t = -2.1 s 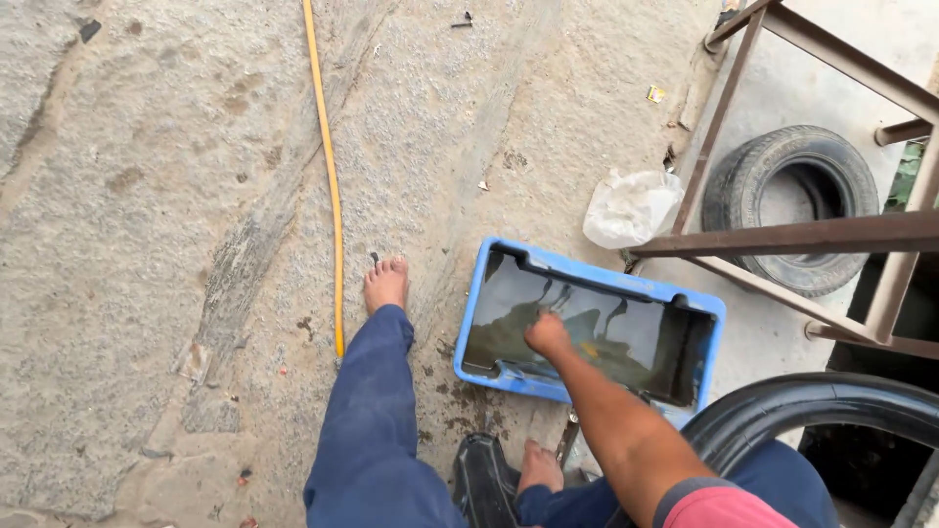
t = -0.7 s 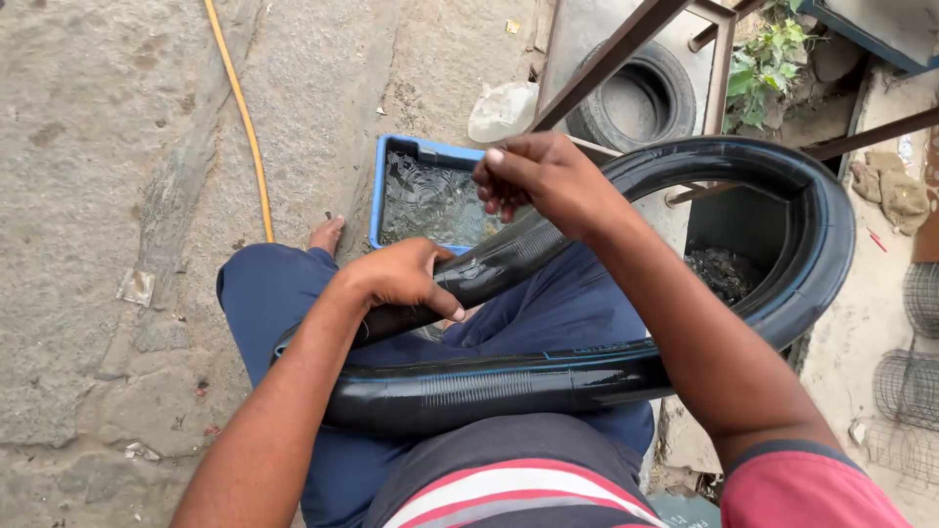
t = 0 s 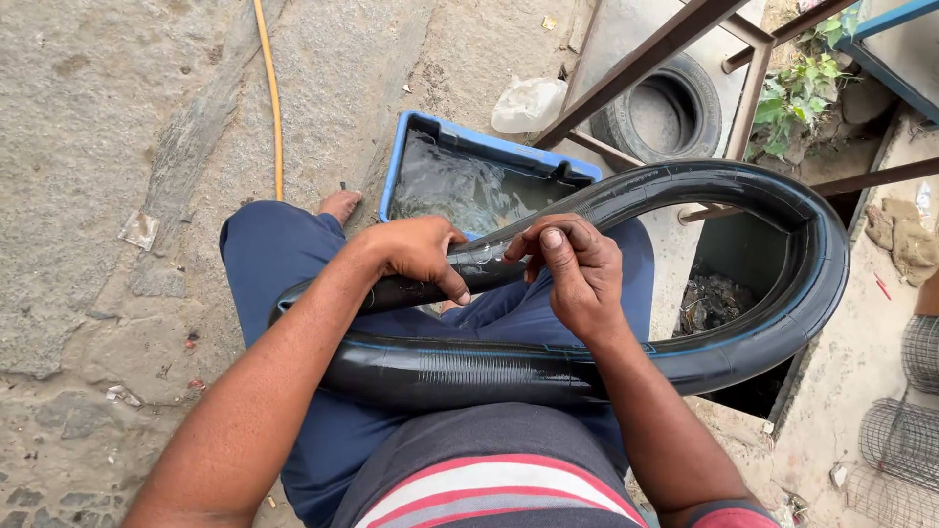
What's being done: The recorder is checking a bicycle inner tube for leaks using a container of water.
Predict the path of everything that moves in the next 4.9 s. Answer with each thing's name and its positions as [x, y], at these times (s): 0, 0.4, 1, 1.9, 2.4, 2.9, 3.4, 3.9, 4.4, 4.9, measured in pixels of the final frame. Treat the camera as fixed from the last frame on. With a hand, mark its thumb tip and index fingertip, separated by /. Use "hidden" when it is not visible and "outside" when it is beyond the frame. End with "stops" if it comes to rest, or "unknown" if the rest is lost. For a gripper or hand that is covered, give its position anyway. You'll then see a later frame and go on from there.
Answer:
black inflated inner tube: [580, 213] [574, 210] [561, 218] [558, 213] [556, 214] [552, 216] [553, 215] [548, 210] stops
left hand: [458, 304]/[466, 270] [456, 306]/[463, 263] [455, 308]/[463, 259] [452, 307]/[462, 245] [451, 308]/[461, 248] [451, 306]/[459, 245] [449, 306]/[457, 254] [449, 303]/[456, 249] [451, 303]/[457, 246] [447, 302]/[452, 243]
right hand: [549, 231]/[528, 235] [581, 229]/[558, 227] [611, 209]/[589, 206] [545, 220]/[529, 223] [545, 213]/[530, 218] [514, 242]/[500, 250] [496, 250]/[485, 253] [497, 247]/[488, 247] [508, 235]/[497, 238] [497, 237]/[488, 237]

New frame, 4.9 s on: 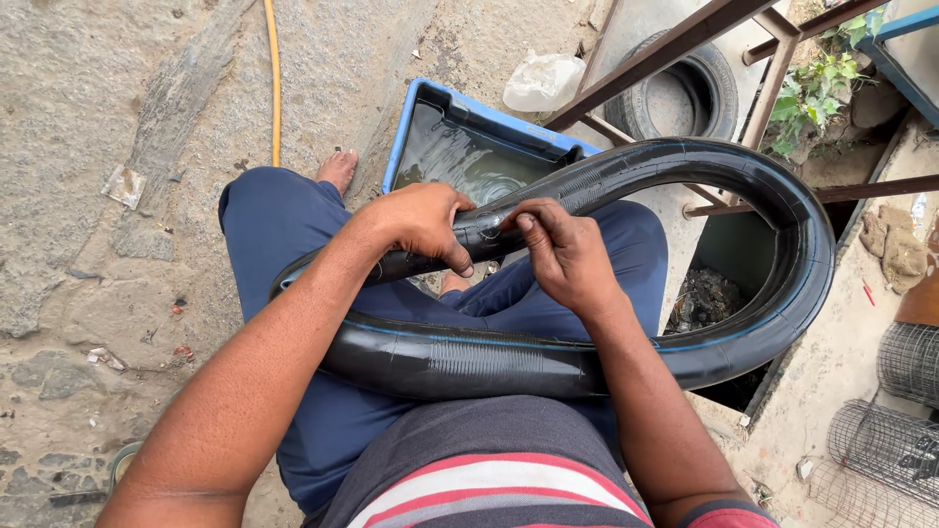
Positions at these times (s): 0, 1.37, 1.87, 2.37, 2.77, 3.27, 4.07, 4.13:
black inflated inner tube: [572, 189] [704, 137] [635, 123] [611, 105] [601, 125] [590, 129] [578, 123] [574, 121]
right hand: [522, 215]/[512, 214] [495, 226]/[493, 175] [460, 202]/[453, 164] [495, 183]/[495, 146] [484, 218]/[471, 187] [470, 231]/[455, 203] [486, 192]/[487, 161] [478, 203]/[476, 165]

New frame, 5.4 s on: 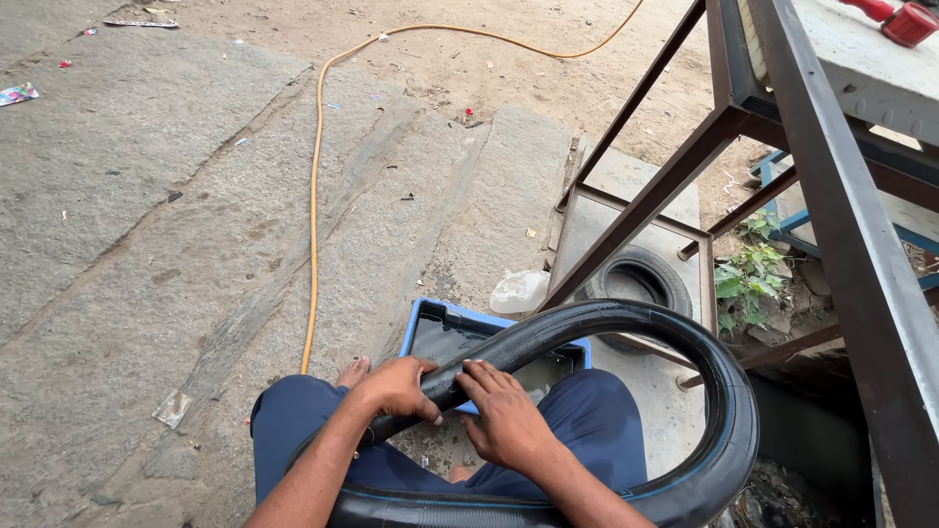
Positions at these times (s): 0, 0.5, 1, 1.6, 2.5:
black inflated inner tube: [525, 340] [523, 340] [525, 338] [529, 336] [514, 254]
left hand: [434, 424]/[433, 369] [431, 421]/[431, 367] [427, 421]/[428, 368] [424, 424]/[424, 366] [385, 324]/[385, 271]
right hand: [468, 422]/[465, 374] [454, 442]/[438, 412] [451, 451]/[431, 417] [456, 436]/[436, 398] [481, 405]/[478, 361]

